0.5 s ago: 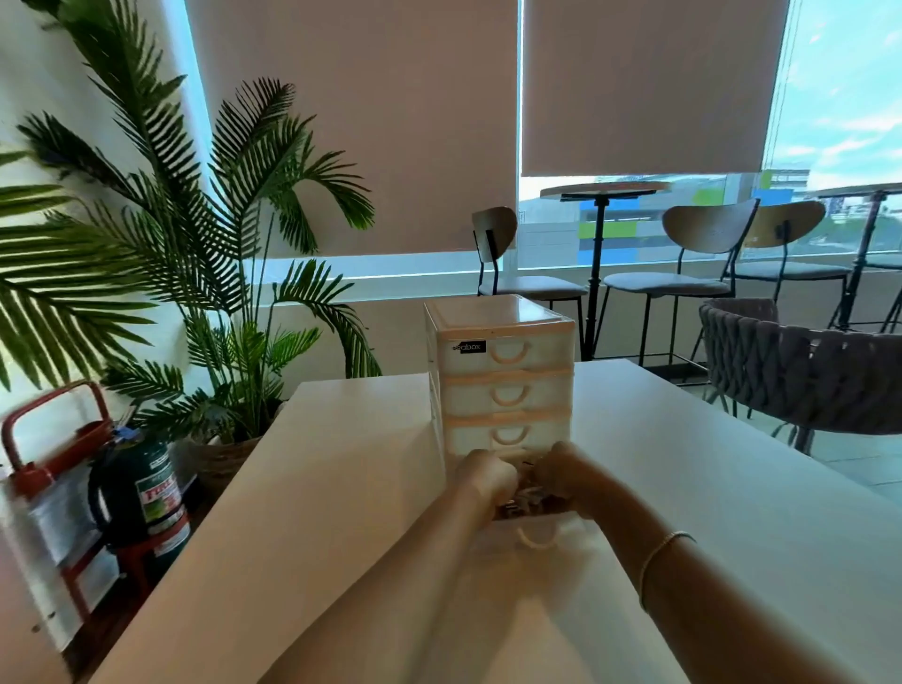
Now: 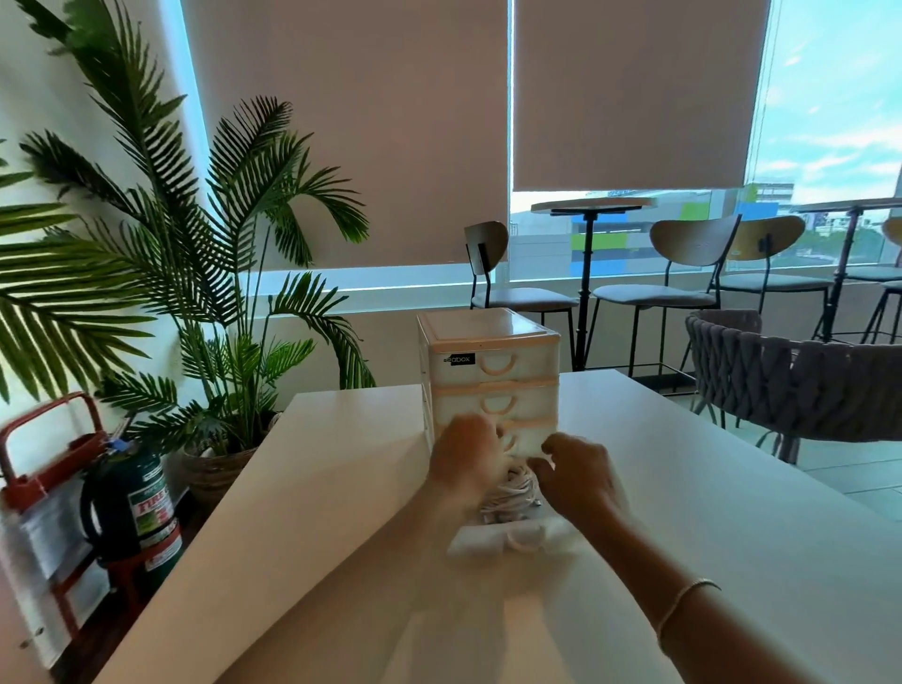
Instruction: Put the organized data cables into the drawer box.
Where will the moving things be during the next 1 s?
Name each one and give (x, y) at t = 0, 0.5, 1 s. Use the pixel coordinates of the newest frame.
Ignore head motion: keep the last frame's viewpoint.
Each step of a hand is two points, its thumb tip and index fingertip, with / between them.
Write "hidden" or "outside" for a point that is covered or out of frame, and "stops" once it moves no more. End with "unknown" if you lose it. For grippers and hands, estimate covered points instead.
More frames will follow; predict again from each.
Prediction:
translucent plastic drawer: (513, 523) (510, 510) (494, 478)
left hand: (501, 435)/(499, 433) (492, 346)/(492, 324) (488, 347)/(492, 322)
right hand: (527, 450)/(544, 435) (527, 521)/(592, 432) (507, 475)/(583, 420)

